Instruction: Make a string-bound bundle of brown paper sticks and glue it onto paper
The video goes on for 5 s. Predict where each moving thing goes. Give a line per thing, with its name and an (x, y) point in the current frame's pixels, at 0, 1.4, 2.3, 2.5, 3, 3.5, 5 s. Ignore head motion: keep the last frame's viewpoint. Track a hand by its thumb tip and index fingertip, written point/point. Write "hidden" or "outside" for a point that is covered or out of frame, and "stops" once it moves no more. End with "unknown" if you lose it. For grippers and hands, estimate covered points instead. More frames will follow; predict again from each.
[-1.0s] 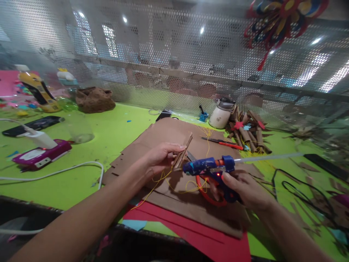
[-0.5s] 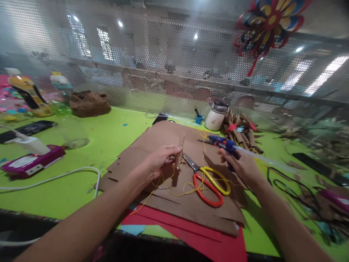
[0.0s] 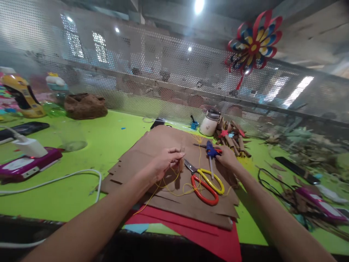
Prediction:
yellow binding string: (163, 186) (171, 188) (171, 190) (171, 191) (168, 192) (162, 186) (166, 185)
right hand: (217, 155)/(212, 148) (178, 173)/(179, 171) (182, 164)/(180, 169) (182, 165)/(179, 167) (193, 170)/(183, 156) (196, 167)/(189, 157) (217, 149)/(218, 164)

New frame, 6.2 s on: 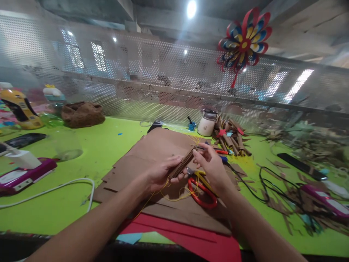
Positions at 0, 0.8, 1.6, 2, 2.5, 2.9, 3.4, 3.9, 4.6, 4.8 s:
blue hot glue gun: (218, 156) (218, 156) (218, 156) (218, 156) (218, 156) (218, 156) (207, 152) (211, 149) (217, 147) (215, 146)
left hand: (184, 159)/(190, 161) (188, 167)/(194, 170) (187, 161)/(193, 172) (186, 162)/(191, 171) (185, 163)/(193, 172) (182, 160)/(188, 169) (179, 159)/(186, 164) (179, 159)/(186, 162) (177, 157)/(180, 165) (178, 157)/(181, 164)
right hand: (195, 153)/(198, 145) (196, 155)/(197, 147) (194, 156)/(194, 150) (193, 154)/(192, 151) (196, 150)/(192, 152) (207, 145)/(208, 153) (216, 158)/(210, 151) (217, 155)/(213, 148) (223, 159)/(215, 167) (220, 157)/(214, 168)

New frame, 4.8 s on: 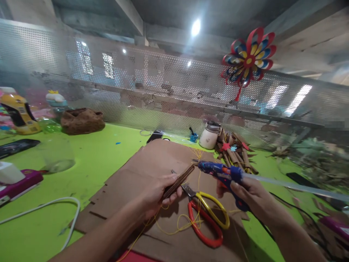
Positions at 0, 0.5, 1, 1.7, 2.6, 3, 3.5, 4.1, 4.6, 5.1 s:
blue hot glue gun: (226, 175) (224, 175) (224, 175) (224, 175) (212, 186) (212, 187) (214, 185) (212, 185) (214, 190) (224, 179)
yellow binding string: (156, 218) (156, 218) (156, 218) (156, 218) (153, 223) (153, 223) (153, 224) (153, 224) (153, 224) (153, 221)
right hand: (229, 184)/(221, 194) (228, 183)/(220, 194) (226, 184)/(218, 194) (227, 184)/(221, 196) (215, 195)/(212, 210) (216, 196)/(216, 212) (218, 195)/(219, 209) (217, 196)/(215, 209) (220, 201)/(222, 215) (228, 189)/(226, 202)

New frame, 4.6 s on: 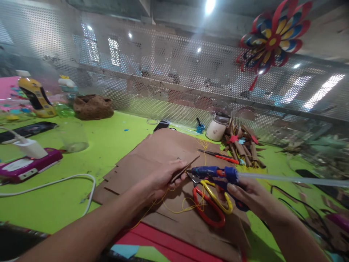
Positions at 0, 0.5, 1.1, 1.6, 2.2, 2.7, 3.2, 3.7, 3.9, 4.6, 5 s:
blue hot glue gun: (220, 177) (231, 167) (232, 157) (229, 158) (218, 157) (227, 172) stops
bundle of brown paper sticks: (185, 170) (183, 164) (183, 162) (182, 166) (183, 160) (190, 162) (196, 170) (202, 169) (205, 169) (200, 175) (193, 163)
yellow binding string: (160, 202) (159, 199) (160, 199) (160, 200) (158, 196) (162, 200) (177, 209) (165, 186) (165, 186) (169, 200) (165, 212)
left hand: (188, 163)/(188, 171) (187, 165)/(186, 168) (186, 162)/(183, 167) (186, 164)/(185, 169) (186, 161)/(185, 164) (194, 165)/(191, 167) (200, 180)/(199, 167) (173, 147)/(173, 150) (178, 151)/(177, 156) (195, 167)/(199, 176) (201, 171)/(201, 145)
right hand: (225, 187)/(225, 200) (234, 177)/(230, 189) (232, 164)/(229, 172) (227, 161)/(228, 162) (220, 164)/(220, 157) (203, 163)/(201, 157) (209, 157)/(208, 159) (214, 156)/(214, 159) (214, 158)/(213, 160) (206, 159)/(203, 152) (214, 147)/(196, 143)

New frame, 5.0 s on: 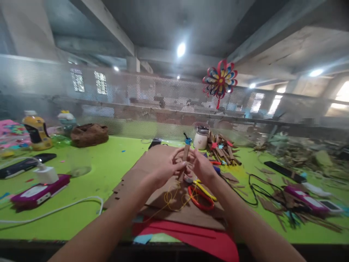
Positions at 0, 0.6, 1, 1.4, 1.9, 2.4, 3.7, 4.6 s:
bundle of brown paper sticks: (184, 162) (174, 158) (165, 159) (164, 158) (158, 147) (160, 142) (159, 148) (152, 149)
yellow binding string: (170, 197) (165, 193) (161, 192) (160, 191) (164, 188) (168, 186) (176, 177) (165, 176)
tangled length of yellow string: (195, 150) (197, 141) (195, 141) (186, 130) (187, 155) stops
left hand: (189, 163)/(188, 149) (178, 156)/(185, 154) (170, 154)/(176, 154) (167, 152)/(176, 153) (162, 142)/(165, 141) (164, 135)/(164, 138) (162, 143)/(163, 143) (154, 144)/(153, 145)
right hand: (195, 148)/(185, 149) (218, 113)/(204, 114) (207, 109)/(200, 116) (186, 97)/(182, 106) (180, 155)/(182, 158) (171, 164)/(170, 167) (181, 169)/(183, 168) (182, 169)/(184, 171)

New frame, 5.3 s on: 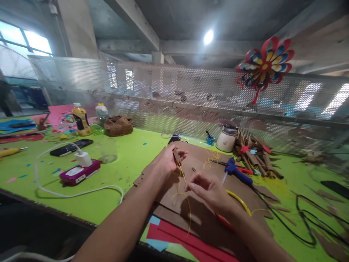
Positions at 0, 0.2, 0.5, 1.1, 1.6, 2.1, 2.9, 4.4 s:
bundle of brown paper sticks: (177, 157) (175, 157) (173, 158) (167, 153) (175, 145) (168, 148) (170, 154) (178, 155)
yellow binding string: (185, 188) (184, 189) (179, 194) (173, 198) (182, 183) (182, 195) (180, 185) (177, 204)
left hand: (174, 146)/(177, 147) (172, 144)/(174, 145) (169, 144)/(173, 144) (166, 143)/(165, 143) (171, 131)/(173, 132) (167, 135)/(167, 137) (171, 144)/(167, 144) (184, 142)/(189, 142)
right hand: (188, 185)/(188, 189) (186, 189)/(188, 193) (184, 201)/(184, 208) (199, 238)/(220, 245) (180, 185)/(174, 192) (182, 191)/(182, 205) (181, 211)/(185, 226) (199, 163)/(195, 155)

